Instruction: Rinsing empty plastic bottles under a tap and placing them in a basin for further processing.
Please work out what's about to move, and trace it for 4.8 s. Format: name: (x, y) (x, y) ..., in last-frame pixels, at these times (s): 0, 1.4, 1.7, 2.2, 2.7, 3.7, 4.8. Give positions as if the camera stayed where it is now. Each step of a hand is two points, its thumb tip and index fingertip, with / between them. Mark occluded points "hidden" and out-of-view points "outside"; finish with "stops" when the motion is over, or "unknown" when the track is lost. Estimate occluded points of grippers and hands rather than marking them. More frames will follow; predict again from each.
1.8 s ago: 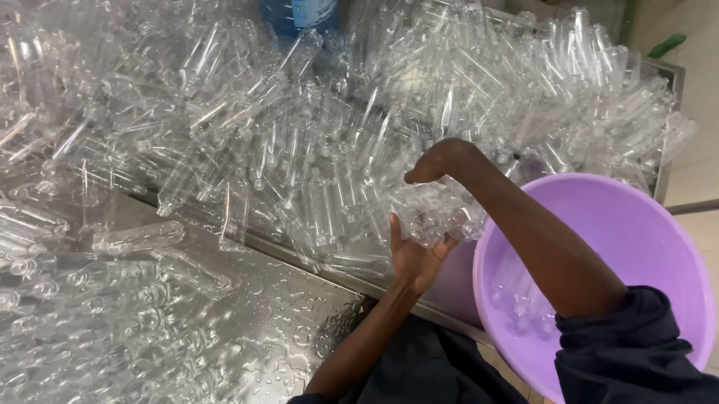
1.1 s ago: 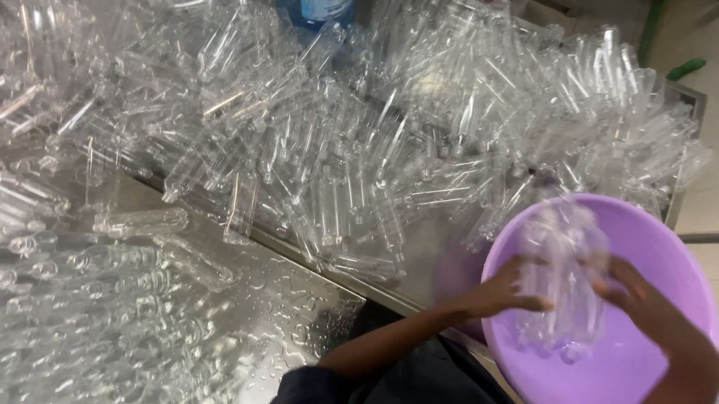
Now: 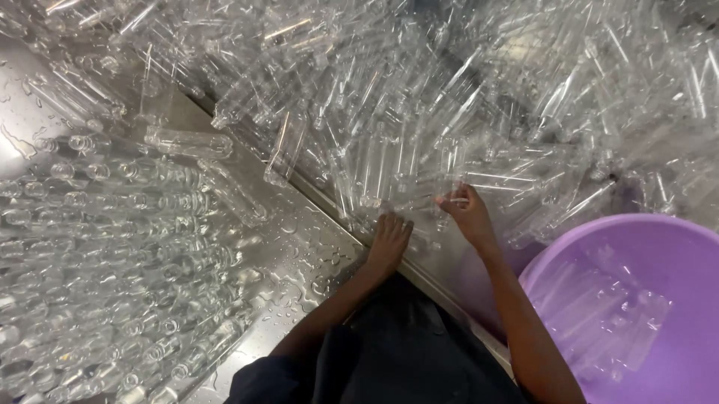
pair of clear plastic bottles: (447, 196) (640, 272) (671, 307) outside outside hidden hidden
clear plastic bottle: hidden (372, 163) (369, 156) (391, 188) (506, 246) hidden hidden
pair of clear plastic bottles: hidden hidden hidden hidden hidden (377, 171) (382, 156)
left hand: (395, 245)/(410, 224) (354, 169)/(372, 170) (343, 159)/(358, 159) (410, 196)/(374, 170) (505, 258)/(494, 221) (361, 187)/(356, 172) (417, 202)/(397, 167)
right hand: (435, 199)/(454, 186) (566, 292)/(655, 262) (587, 323)/(674, 290) (636, 354)/(704, 347) (652, 377)/(688, 349) (428, 229)/(421, 214) (470, 190)/(468, 179)

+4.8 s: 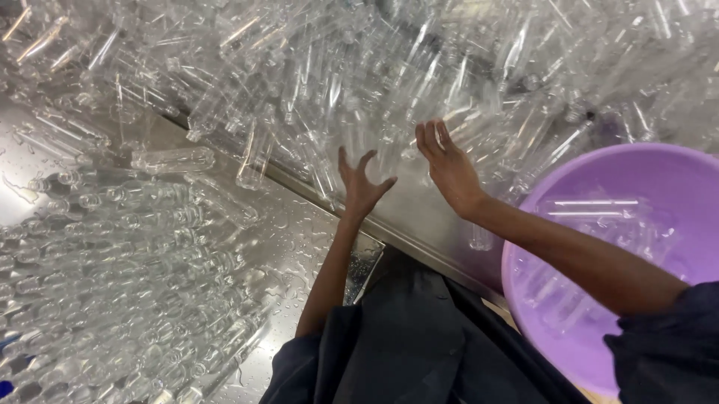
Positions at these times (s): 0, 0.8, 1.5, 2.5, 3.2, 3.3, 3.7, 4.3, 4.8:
pair of clear plastic bottles: (357, 140) (391, 153) (420, 171) hidden hidden hidden hidden hidden hidden
bunch of clear plastic bottles: hidden hidden hidden hidden (422, 118) (420, 127) (416, 141) (436, 98) (514, 98)
left hand: (399, 180)/(374, 149) (361, 160)/(385, 140) (373, 181)/(425, 149) (400, 157)/(394, 143) (433, 91)/(406, 92) (434, 105)/(405, 106) (397, 150)/(394, 125) (428, 151)/(397, 81) (493, 190)/(477, 70)
right hand: (446, 157)/(441, 147) (588, 171)/(583, 184) (637, 172)/(643, 159) (544, 182)/(522, 172) (436, 103)/(467, 108) (431, 116)/(463, 119) (423, 140)/(444, 130) (421, 127)/(494, 49) (482, 171)/(602, 81)

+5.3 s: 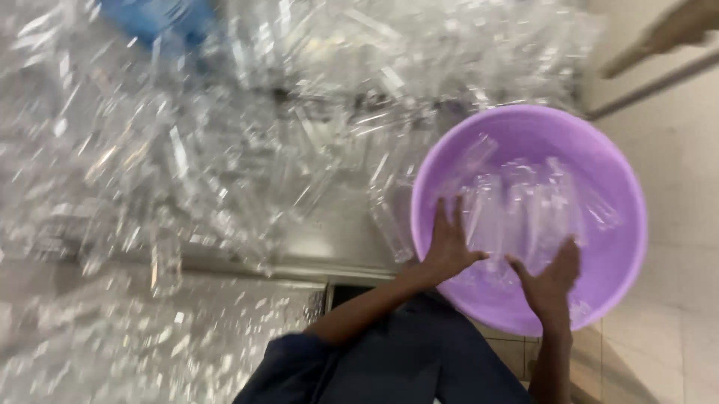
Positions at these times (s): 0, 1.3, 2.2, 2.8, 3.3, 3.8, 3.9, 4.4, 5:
bunch of clear plastic bottles: hidden (265, 197) (339, 169) (517, 218) hidden hidden hidden hidden hidden
bunch of clear plastic bottles: hidden hidden hidden hidden hidden (255, 108) (255, 108) (298, 134) (287, 145)
left hand: (491, 261)/(458, 196) (271, 220)/(246, 218) (341, 234)/(324, 182) (488, 270)/(465, 213) (261, 242)/(233, 235) (255, 115)/(222, 115) (260, 107)/(221, 115) (294, 131)/(284, 129) (286, 173)/(259, 127)
right hand: (502, 261)/(569, 239) (279, 172)/(284, 172) (384, 239)/(369, 177) (535, 174)/(527, 127) (346, 182)/(341, 159) (263, 97)/(282, 85) (253, 86)/(282, 82) (296, 116)/(308, 116) (307, 157)/(301, 116)

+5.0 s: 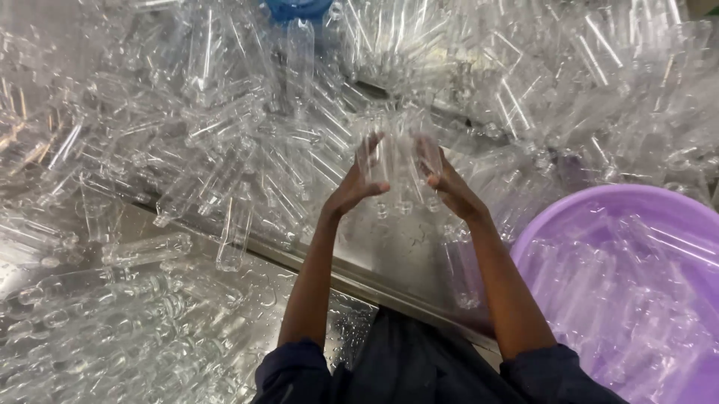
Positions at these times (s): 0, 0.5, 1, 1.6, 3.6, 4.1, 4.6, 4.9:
bunch of clear plastic bottles: (401, 159) (441, 137) (628, 302) (656, 331) hidden hidden hidden hidden
cluster of upright clear bottles: (118, 337) (118, 337) (118, 337) (118, 337) (118, 337) (118, 337) (141, 341) (139, 345)
left hand: (396, 190)/(375, 131) (431, 218)/(401, 124) (613, 370)/(549, 286) (687, 360)/(631, 284) (368, 324)/(338, 303) outside outside outside
right hand: (426, 182)/(420, 133) (498, 252)/(494, 118) outside/(711, 289) (677, 361)/(695, 303) unknown

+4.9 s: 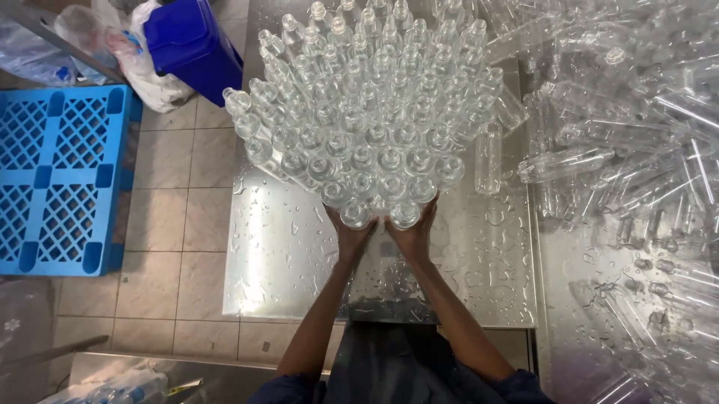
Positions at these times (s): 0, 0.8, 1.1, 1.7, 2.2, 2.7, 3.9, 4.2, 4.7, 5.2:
cluster of upright clear bottles: (362, 118) (377, 95) (377, 95) (382, 83) (369, 82) (364, 87) (518, 153) stops
left hand: (385, 221)/(325, 199) (413, 172)/(355, 158) (434, 155)/(371, 148) (442, 139)/(382, 119) (423, 206)/(406, 174) (430, 209)/(414, 172) (457, 219)/(448, 196) outside outside outside
right hand: (382, 220)/(439, 192) (424, 175)/(492, 144) (431, 157)/(503, 127) (441, 144)/(508, 112) (557, 80)/(551, 77) (543, 63)/(542, 53) outside outside outside outside

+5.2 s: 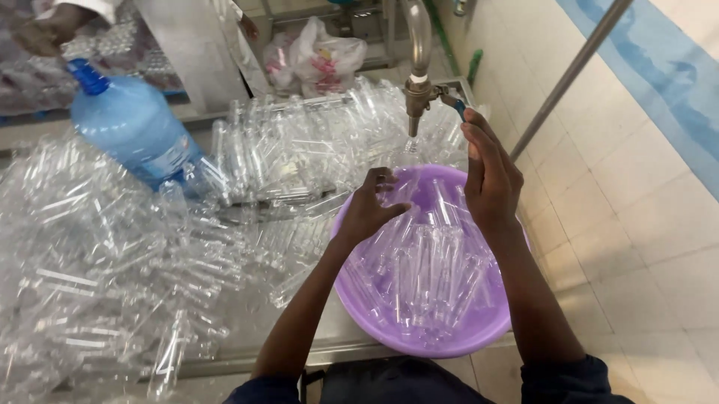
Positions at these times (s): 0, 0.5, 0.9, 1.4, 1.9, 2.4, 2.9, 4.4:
blue tap lever: (463, 112) (465, 128) (460, 129) (448, 149) (448, 149) (456, 138) (456, 142) (446, 140)
clear plastic bottle: hidden hidden hidden hidden (436, 273) (465, 206) (462, 209) (528, 263)
left hand: (411, 208)/(390, 176) (423, 199)/(402, 165) (429, 196)/(404, 165) (419, 199)/(391, 166) (425, 195)/(397, 165) (433, 180)/(403, 149) (432, 182)/(405, 152) (430, 180)/(406, 158)
right hand: (472, 143)/(462, 124) (467, 162)/(461, 143) (460, 169)/(451, 149) (471, 248)/(455, 242) (433, 297)/(422, 279) (451, 227)/(453, 170) (447, 221)/(454, 173) (530, 262)/(527, 251)

